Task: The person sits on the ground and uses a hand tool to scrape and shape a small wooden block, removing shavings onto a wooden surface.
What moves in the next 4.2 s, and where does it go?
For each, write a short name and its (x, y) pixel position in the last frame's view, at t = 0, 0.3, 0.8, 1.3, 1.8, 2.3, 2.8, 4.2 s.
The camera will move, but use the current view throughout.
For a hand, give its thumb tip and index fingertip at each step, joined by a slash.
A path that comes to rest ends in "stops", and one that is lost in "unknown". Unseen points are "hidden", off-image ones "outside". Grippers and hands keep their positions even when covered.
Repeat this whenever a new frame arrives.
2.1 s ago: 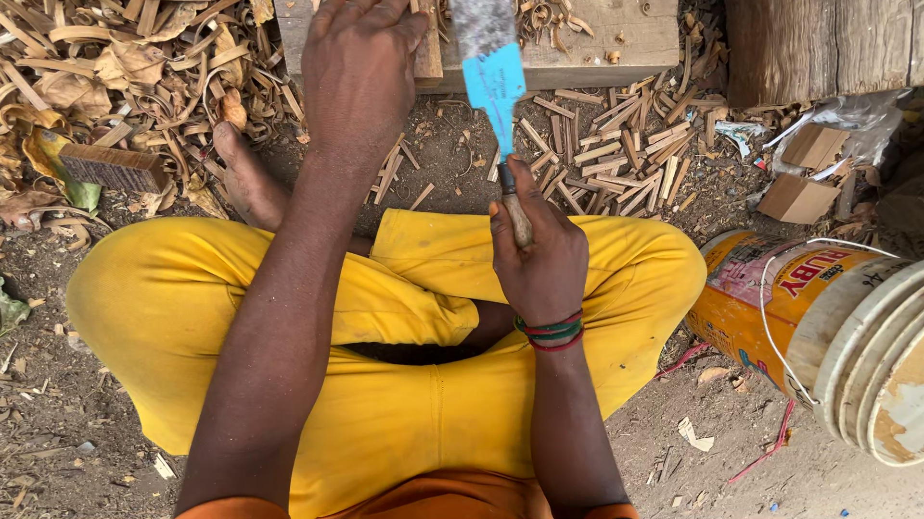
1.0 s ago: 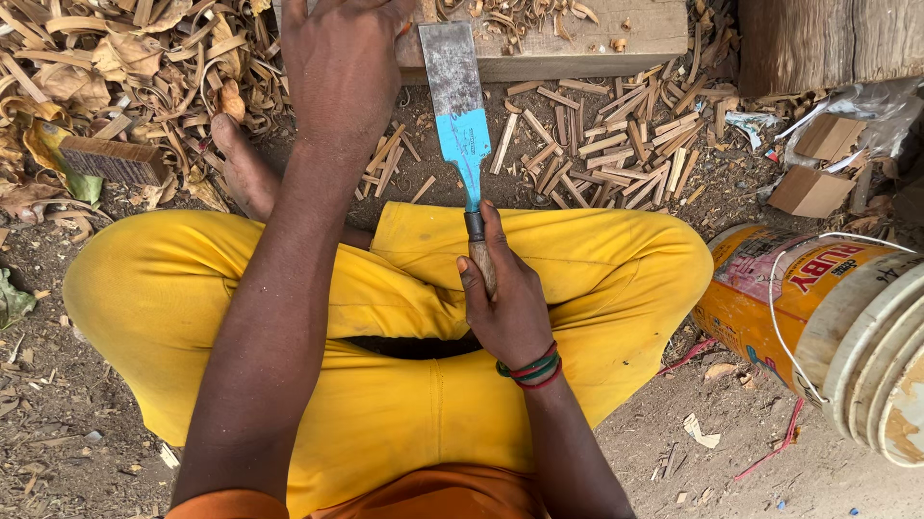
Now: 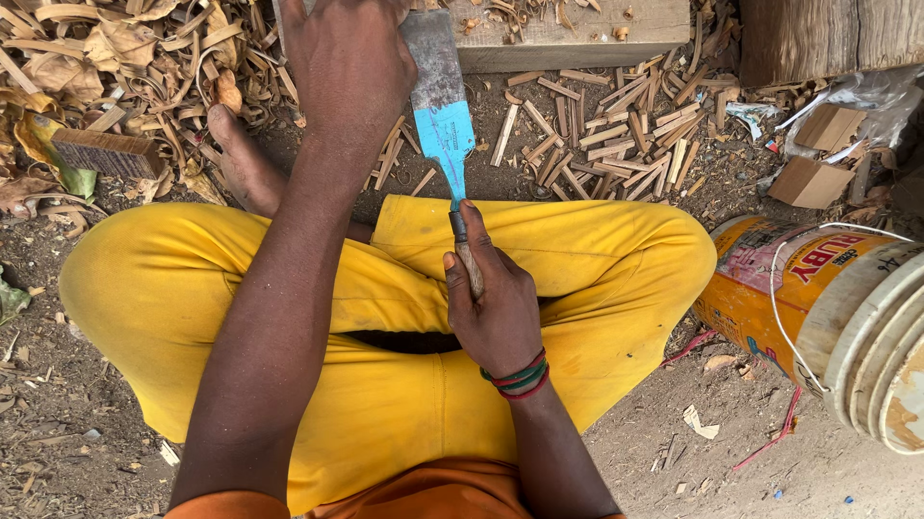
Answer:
wide chisel with blue neck and wooden handle: (449, 144) (450, 144) (447, 139) (432, 158) (473, 108) (462, 156) (451, 147) (429, 82)
left hand: (379, 31)/(395, 2) (379, 33)/(389, 4) (386, 38)/outside (427, 66)/(431, 35) (358, 2)/outside (380, 40)/(399, 11) (389, 44)/(382, 14) (394, 36)/outside
right hand: (451, 258)/(468, 201) (452, 260)/(468, 203) (448, 254)/(465, 189) (425, 201)/(441, 145) (456, 230)/(482, 170) (463, 264)/(481, 213) (459, 259)/(472, 205) (421, 198)/(436, 143)

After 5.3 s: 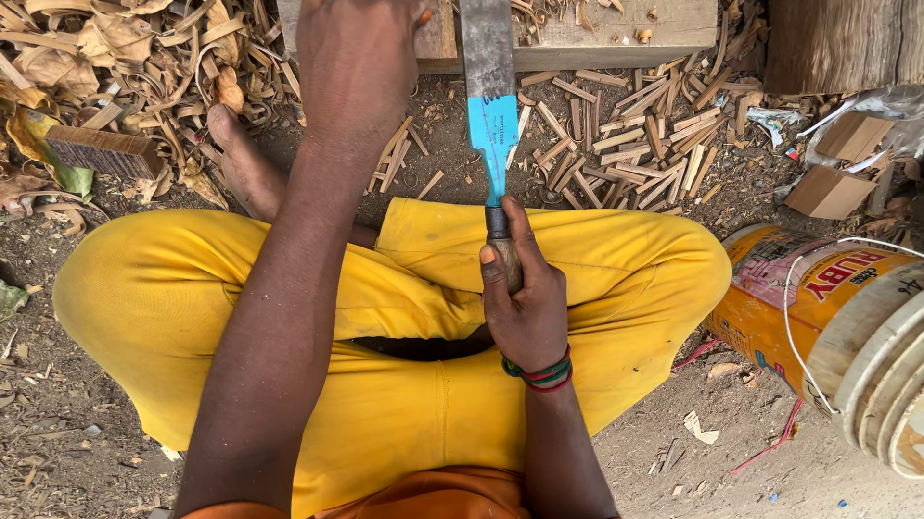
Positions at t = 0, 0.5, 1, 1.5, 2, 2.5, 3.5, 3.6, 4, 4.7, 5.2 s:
wide chisel with blue neck and wooden handle: (494, 138) (473, 154) (459, 148) (457, 147) (467, 136) (433, 127) (464, 153) (459, 150) (455, 140) (450, 85) (517, 152)
left hand: (394, 16)/outside (368, 35)/(383, 11) (380, 32)/(394, 10) (384, 36)/(397, 7) (437, 84)/(445, 57) (429, 45)/(436, 3) (380, 24)/outside (379, 27)/outside (397, 39)/(414, 10) (415, 54)/(434, 21) (408, 35)/outside
right hand: (485, 249)/(509, 200) (475, 263)/(492, 213) (463, 267)/(477, 213) (460, 266)/(474, 210) (450, 252)/(469, 188) (418, 193)/(429, 126) (468, 270)/(484, 216) (464, 267)/(481, 212) (456, 259)/(475, 198) (429, 207)/(446, 145) (500, 258)/(523, 208)

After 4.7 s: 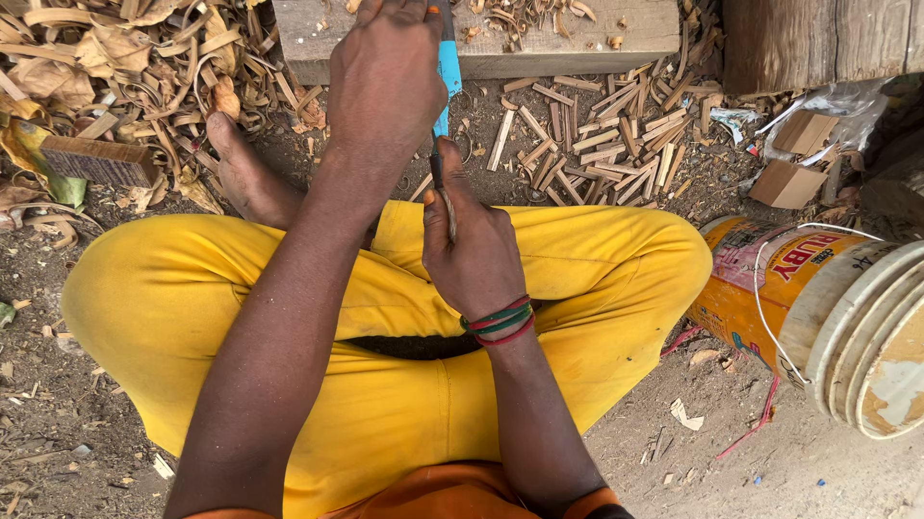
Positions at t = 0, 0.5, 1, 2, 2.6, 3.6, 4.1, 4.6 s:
wide chisel with blue neck and wooden handle: (448, 84) (510, 146) (487, 146) (459, 145) (452, 132) (485, 153) (480, 160) (479, 158)
left hand: (413, 56)/(430, 25) (405, 39)/outside (390, 37)/(415, 9) (378, 43)/(393, 17) (418, 84)/(426, 43) (407, 50)/(411, 14) (393, 40)/(398, 22) (398, 37)/(404, 22)
right hand: (431, 197)/(446, 139) (498, 246)/(517, 199) (486, 247)/(501, 204) (468, 257)/(480, 205) (444, 245)/(459, 185) (483, 258)/(502, 211) (479, 264)/(500, 208) (476, 263)/(498, 205)

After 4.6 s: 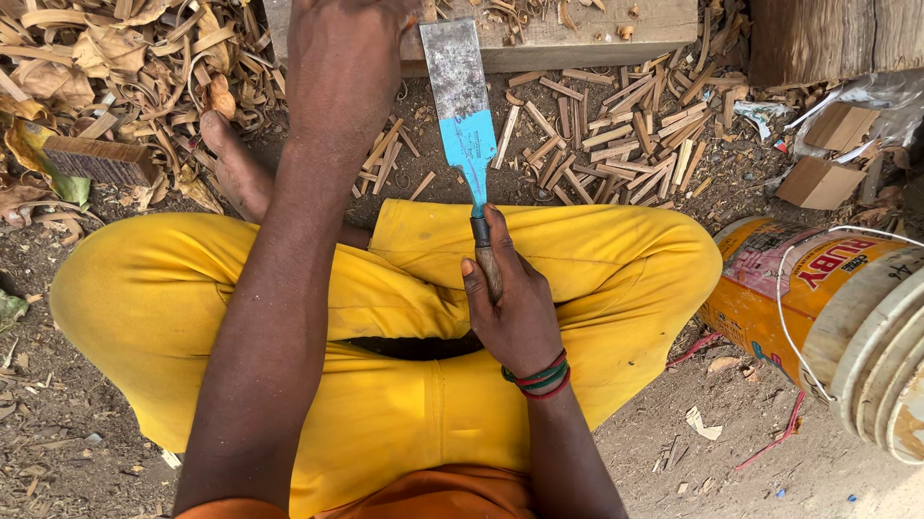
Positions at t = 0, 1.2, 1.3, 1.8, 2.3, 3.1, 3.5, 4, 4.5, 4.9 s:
wide chisel with blue neck and wooden handle: (471, 151) (473, 150) (473, 149) (474, 147) (452, 146) (436, 102) (438, 104) (436, 88) (411, 80) (485, 132)
left hand: (389, 22)/(395, 6) (402, 26)/(375, 12) (405, 24)/(368, 19) (384, 21)/(378, 13) (369, 23)/(367, 17) (400, 54)/(404, 31) (405, 50)/(401, 16) (405, 42)/outside (368, 33)/outside (369, 11)/outside
right hand: (466, 262)/(490, 202) (468, 263)/(495, 204) (468, 262)/(495, 202) (473, 261)/(495, 200) (458, 263)/(474, 204) (432, 229)/(448, 155) (430, 231)/(443, 157) (420, 214)/(437, 140) (393, 201)/(416, 132) (468, 240)/(494, 188)

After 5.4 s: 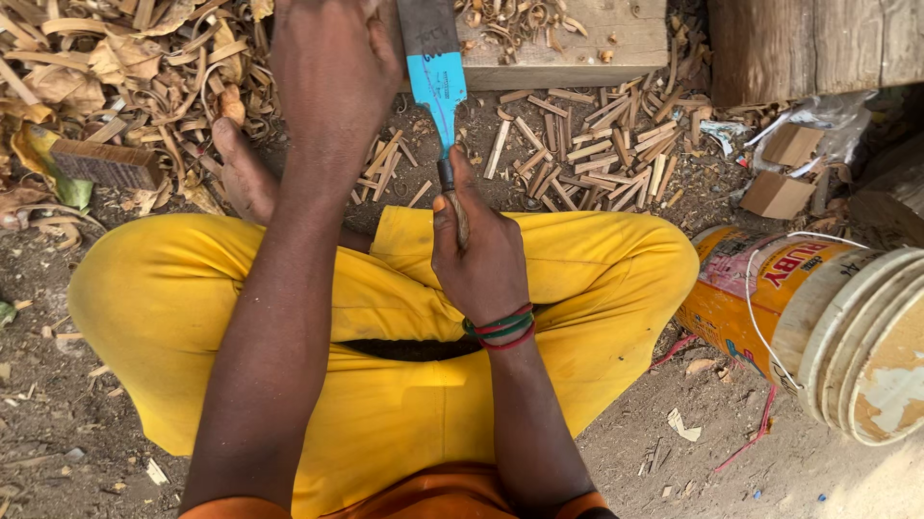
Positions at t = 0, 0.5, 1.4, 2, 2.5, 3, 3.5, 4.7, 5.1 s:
wide chisel with blue neck and wooden handle: (440, 95) (451, 91) (478, 136) (465, 145) (457, 133) (449, 83) (502, 114) (453, 76) (481, 125)
left hand: (368, 23)/(358, 2) (381, 22)/(378, 6) (385, 26)/(393, 9) (365, 36)/(381, 15) (393, 45)/(417, 14) (415, 42)/(421, 26) (370, 11)/(361, 14) (414, 47)/(428, 21) (366, 44)/(362, 11)
right hand: (440, 205)/(457, 148) (460, 200)/(473, 150) (470, 245)/(495, 185) (467, 257)/(486, 202) (455, 247)/(475, 184) (432, 200)/(451, 135) (491, 232)/(514, 175) (435, 195)/(455, 130) (477, 239)/(498, 181)

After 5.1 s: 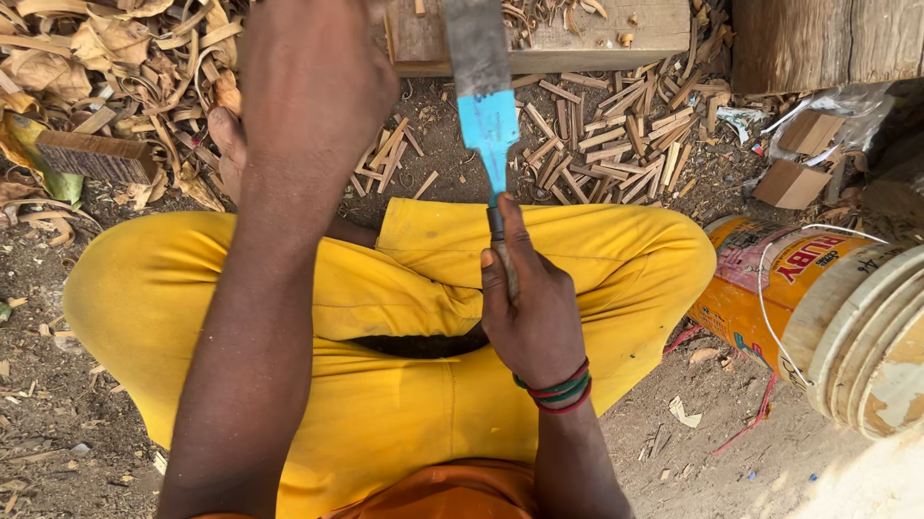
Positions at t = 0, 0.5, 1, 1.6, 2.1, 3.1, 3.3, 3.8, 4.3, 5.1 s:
wide chisel with blue neck and wooden handle: (491, 136) (462, 146) (461, 85) (559, 166) (543, 184) (531, 175) (532, 171) (534, 166) (773, 200) (827, 200)
small thin wooden strip: (420, 7) (420, 7) hidden hidden (429, 13) (429, 156) (401, 182) hidden hidden hidden
left hand: (369, 49)/(364, 13) (426, 100)/(431, 87) (421, 47)/(424, 16) (420, 34)/(418, 4) (410, 35)/(418, 4) (425, 142)/(435, 66) (390, 186)/(420, 137) (386, 163)/(389, 119) (415, 170)/(426, 137) (538, 199)/(533, 192)
right hand: (486, 256)/(509, 195) (447, 267)/(466, 200) (436, 208)/(455, 140) (535, 281)/(555, 220) (528, 291)/(543, 235) (513, 275)/(531, 221) (513, 270)/(531, 216) (514, 267)/(532, 211) (693, 304)/(758, 256) (747, 292)/(777, 248)

